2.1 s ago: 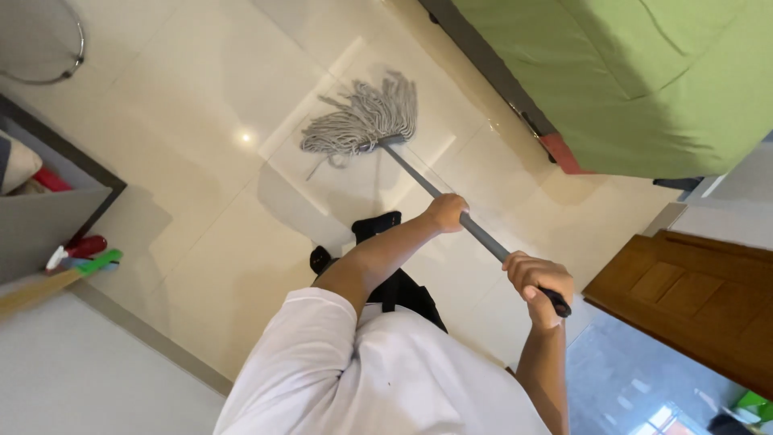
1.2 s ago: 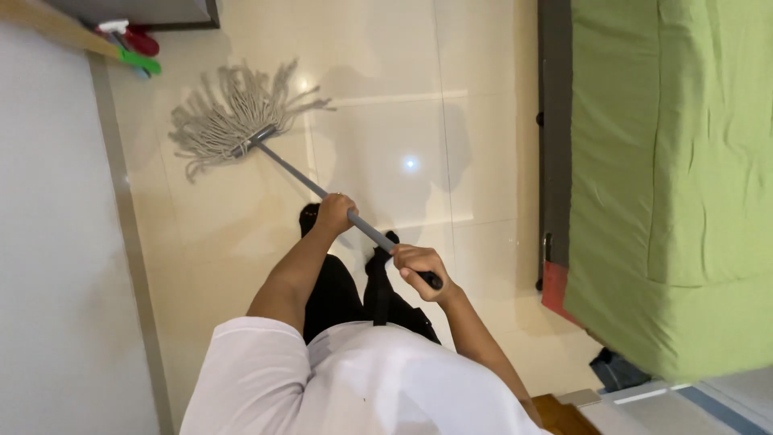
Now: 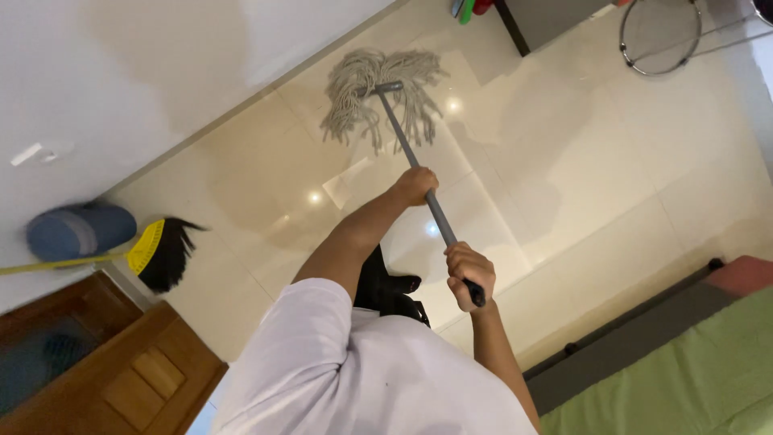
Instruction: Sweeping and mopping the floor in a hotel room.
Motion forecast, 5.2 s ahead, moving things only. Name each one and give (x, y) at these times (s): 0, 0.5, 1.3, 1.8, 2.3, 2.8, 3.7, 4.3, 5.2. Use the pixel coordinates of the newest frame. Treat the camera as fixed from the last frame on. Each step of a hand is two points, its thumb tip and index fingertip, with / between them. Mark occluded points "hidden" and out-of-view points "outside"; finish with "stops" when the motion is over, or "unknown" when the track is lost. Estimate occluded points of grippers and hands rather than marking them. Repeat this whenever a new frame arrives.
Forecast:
string mop with grey handle: (399, 130) (311, 194) (530, 253) (500, 218) (491, 188) (465, 311) (392, 418) outside outside
left hand: (430, 196)/(428, 195) (372, 226)/(371, 221) (518, 305)/(521, 306) (471, 278)/(475, 274) (440, 246)/(443, 241) (388, 313)/(390, 313) (325, 374)/(335, 370) (386, 429)/(395, 427) outside
right hand: (449, 280)/(462, 283) (430, 290)/(442, 289) (536, 422)/(543, 428) (514, 376)/(522, 386) (495, 352)/(494, 361) (364, 405)/(355, 412) outside outside outside

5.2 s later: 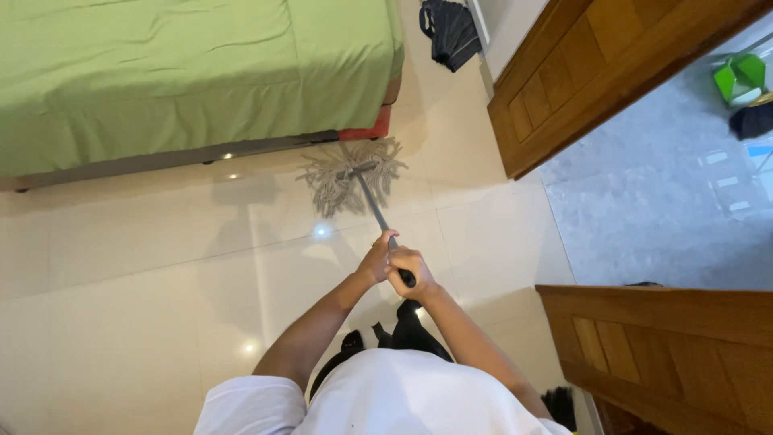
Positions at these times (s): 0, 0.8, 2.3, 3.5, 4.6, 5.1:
string mop with grey handle: (371, 202) (467, 162) outside outside outside outside
left hand: (400, 261)/(399, 232) (472, 227)/(475, 207) (452, 65)/(457, 47) outside outside outside
right hand: (393, 269)/(398, 272) (486, 227)/(493, 231) (471, 23)/(472, 20) outside outside outside

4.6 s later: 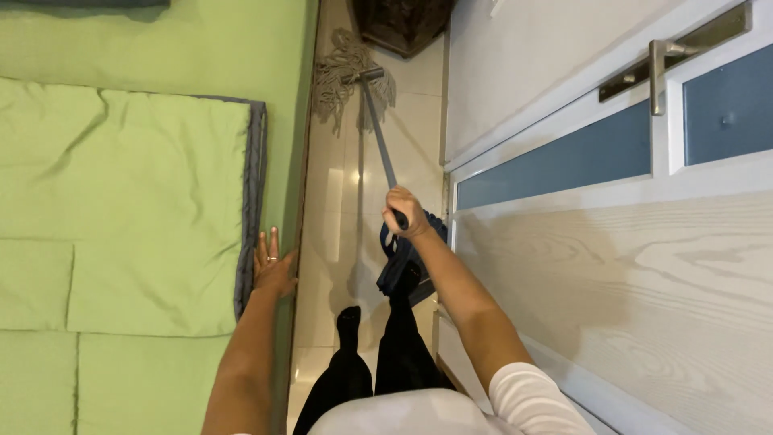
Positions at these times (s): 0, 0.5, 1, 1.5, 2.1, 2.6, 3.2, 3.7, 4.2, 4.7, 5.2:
string mop with grey handle: (377, 129) (420, 164) (391, 253) (393, 185) (359, 408) (321, 433) outside outside outside outside outside
left hand: (295, 284)/(296, 251) (295, 282)/(297, 250) (295, 282)/(299, 251) (296, 279)/(301, 249) (340, 379)/(341, 350) outside outside outside outside outside outside
right hand: (385, 212)/(393, 214) (412, 237)/(421, 243) (443, 373)/(449, 378) (410, 277)/(417, 281) outside outside outside outside outside outside outside

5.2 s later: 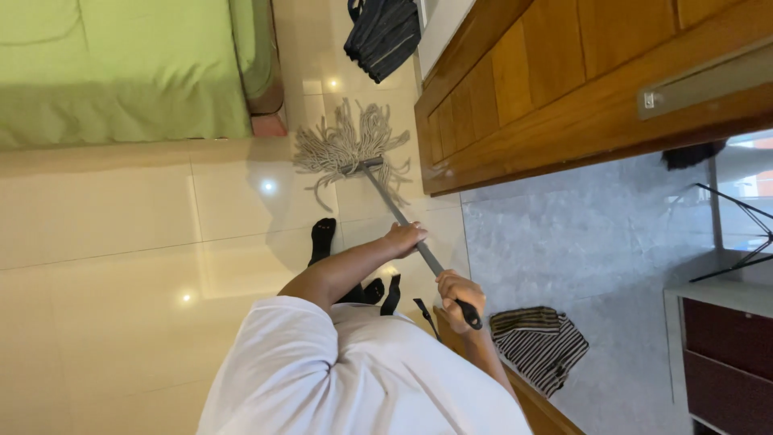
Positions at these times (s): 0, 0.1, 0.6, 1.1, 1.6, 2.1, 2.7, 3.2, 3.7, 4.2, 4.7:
string mop with grey handle: (384, 195) (381, 178) (387, 137) (425, 216) (422, 247) (397, 149) (405, 145) (415, 195) (414, 186) (467, 266) (434, 245)
left hand: (419, 249)/(421, 242) (416, 236)/(418, 229) (407, 208)/(409, 203) (442, 279)/(443, 271) (464, 297)/(457, 295) (431, 238)/(430, 233) (414, 224)/(407, 217) (413, 260)/(411, 263) (405, 252)/(403, 254) (458, 329)/(455, 331) (431, 301)/(430, 299)
right hand: (444, 298)/(450, 304) (439, 277)/(447, 283) (419, 233)/(425, 239) (469, 293)/(468, 305) (525, 282)/(519, 308) (432, 254)/(432, 259) (408, 265)/(426, 274) (454, 314)/(458, 321) (455, 316)/(454, 323) (526, 419)/(519, 429) (483, 386)/(486, 392)

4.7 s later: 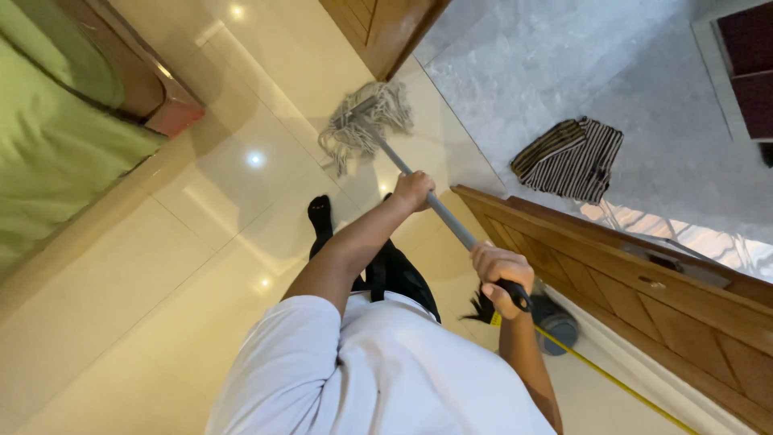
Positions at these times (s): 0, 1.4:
string mop with grey handle: (389, 150) (331, 202)
left hand: (429, 197)/(427, 196) (363, 238)/(355, 236)
right hand: (482, 285)/(493, 282) (341, 373)/(356, 374)

